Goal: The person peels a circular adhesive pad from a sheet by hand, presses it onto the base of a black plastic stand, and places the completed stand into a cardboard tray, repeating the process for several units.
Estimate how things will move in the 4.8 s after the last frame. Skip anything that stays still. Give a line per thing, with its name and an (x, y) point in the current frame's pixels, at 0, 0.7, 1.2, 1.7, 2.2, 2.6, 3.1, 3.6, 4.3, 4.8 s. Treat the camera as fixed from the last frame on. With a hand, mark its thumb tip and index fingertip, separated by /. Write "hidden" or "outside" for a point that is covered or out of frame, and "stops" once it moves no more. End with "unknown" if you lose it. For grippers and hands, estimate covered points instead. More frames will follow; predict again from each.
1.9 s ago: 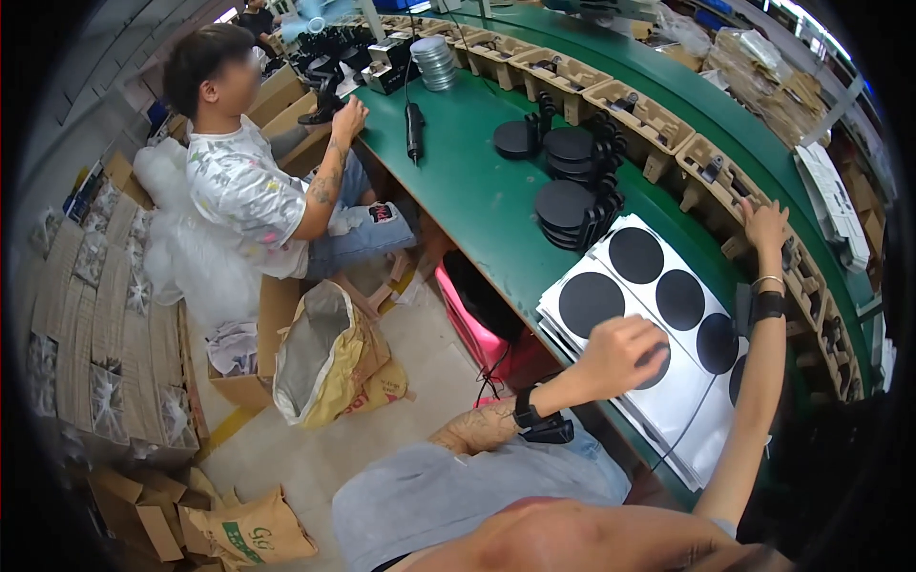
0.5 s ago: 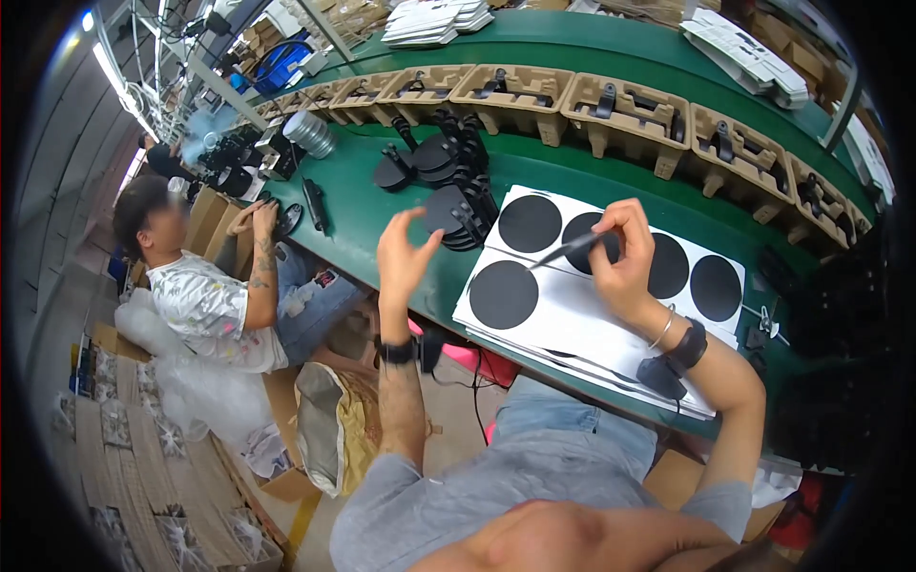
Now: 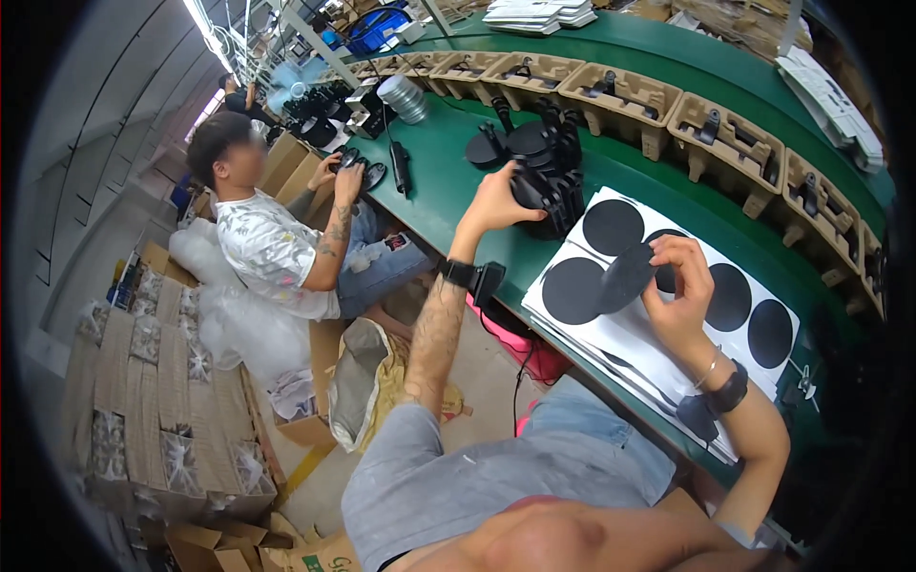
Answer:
black round adhesive pad: (627, 277) (566, 304) (569, 312) (559, 321) (534, 282) (665, 145) hidden hidden hidden hidden
black plastic stand: (534, 187) (549, 301) (561, 318) (547, 326) (526, 287) (657, 138) hidden hidden hidden hidden
black round adhesive pad: (574, 289) (574, 289) (574, 289) (574, 289) (574, 289) (574, 289) (574, 289) (601, 274) (456, 262) (534, 266)
left hand: (534, 219)/(529, 173) (490, 298)/(538, 224) (489, 314)/(533, 232) (533, 354)/(521, 248) (483, 292)/(519, 239) (571, 312)/(583, 269) (564, 312)/(554, 278) (624, 318)/(615, 275) (402, 260)/(422, 269) (469, 265)/(488, 219)
right hand: (650, 277)/(655, 266) (614, 303)/(619, 301) (618, 320)/(623, 317) (584, 309)/(609, 326) (569, 325)/(553, 308) (677, 151)/(683, 132) (682, 116)/(692, 118) (593, 288)/(584, 245) (539, 324)/(520, 307) (523, 328)/(517, 318)

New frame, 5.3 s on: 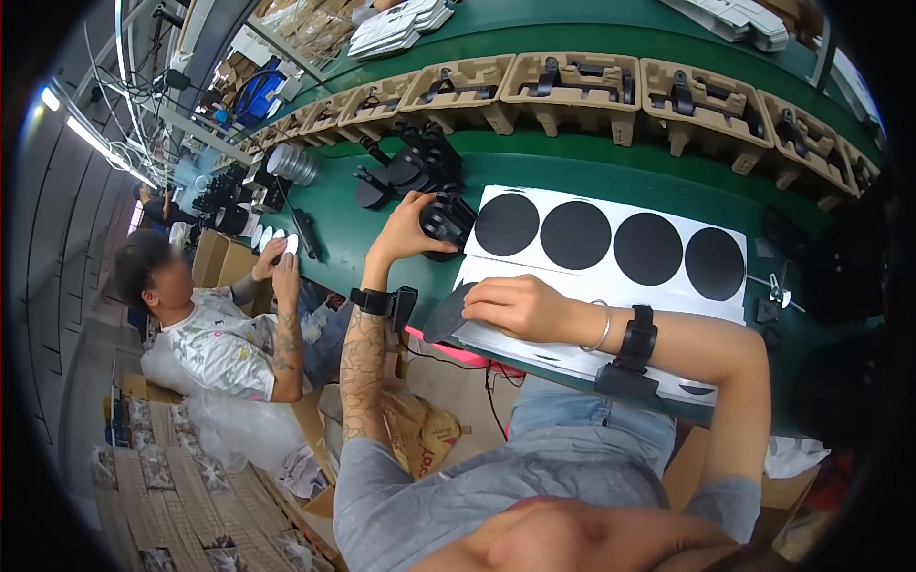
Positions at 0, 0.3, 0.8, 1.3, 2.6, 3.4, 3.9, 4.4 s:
black round adhesive pad: (448, 313) (437, 308) (456, 307) (452, 306) (437, 294) hidden hidden hidden
black plastic stand: (444, 220) (356, 237) (292, 323) (310, 324) (323, 319) hidden hidden hidden
left hand: (449, 250)/(437, 200) (397, 244)/(368, 199) (387, 344)/(431, 250) (389, 342)/(440, 235) (423, 325)/(427, 249) (516, 268)/(523, 242) (469, 284)/(493, 255) (404, 290)/(425, 269)
right hand: (483, 317)/(474, 314) (476, 305)/(472, 297) (520, 283)/(524, 270) (529, 280)/(532, 267) (504, 316)/(473, 311) (542, 78)/(554, 69) (547, 372)/(542, 294) unknown

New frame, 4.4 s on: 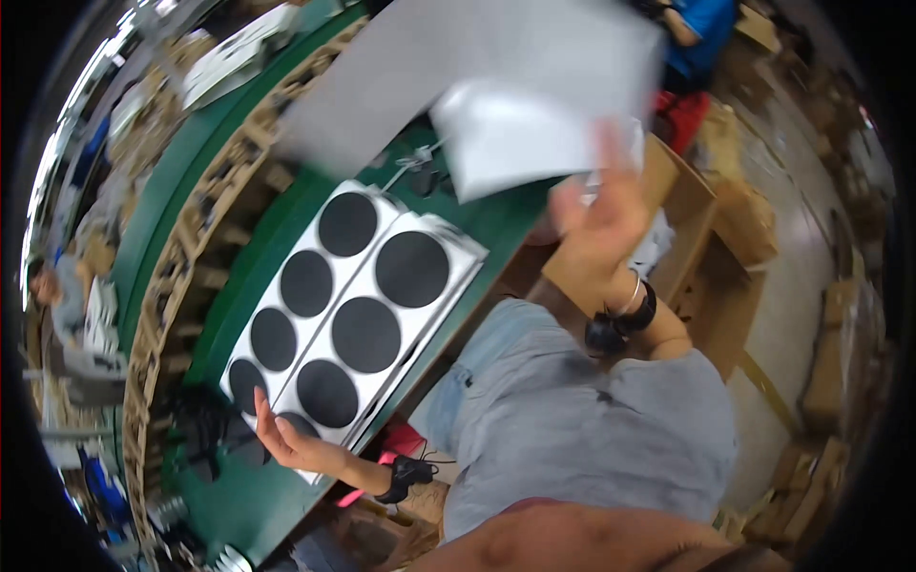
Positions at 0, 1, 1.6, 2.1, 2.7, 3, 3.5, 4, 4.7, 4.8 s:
white backing sheet: (494, 93) (550, 167) (562, 178) stops
black round adhesive pad: (412, 269) (412, 269) (412, 269) (429, 307) (526, 260) (426, 255) (279, 498) (296, 510) (303, 529) (303, 529)
black plastic stand: (246, 438) (246, 438) (246, 438) (228, 453) (213, 465) (207, 470) (299, 473) (313, 477) (317, 502) (317, 502)
left hand: (275, 417)/(265, 395) (230, 410)/(221, 404) (291, 407)/(273, 400) (281, 416)/(263, 409) (221, 448)/(199, 448) (227, 485)/(195, 471) (288, 541)/(239, 456) (308, 538)/(252, 449) (346, 524)/(256, 469) (347, 523)/(257, 472)
right hand: (563, 197)/(601, 141) (505, 200)/(506, 188) (380, 324)/(357, 318) (411, 282)/(409, 281) (523, 236)/(531, 230) (432, 267)/(447, 246) (313, 423)/(303, 407) (326, 424)/(320, 410) (315, 446)/(323, 430) (314, 446)/(324, 431)

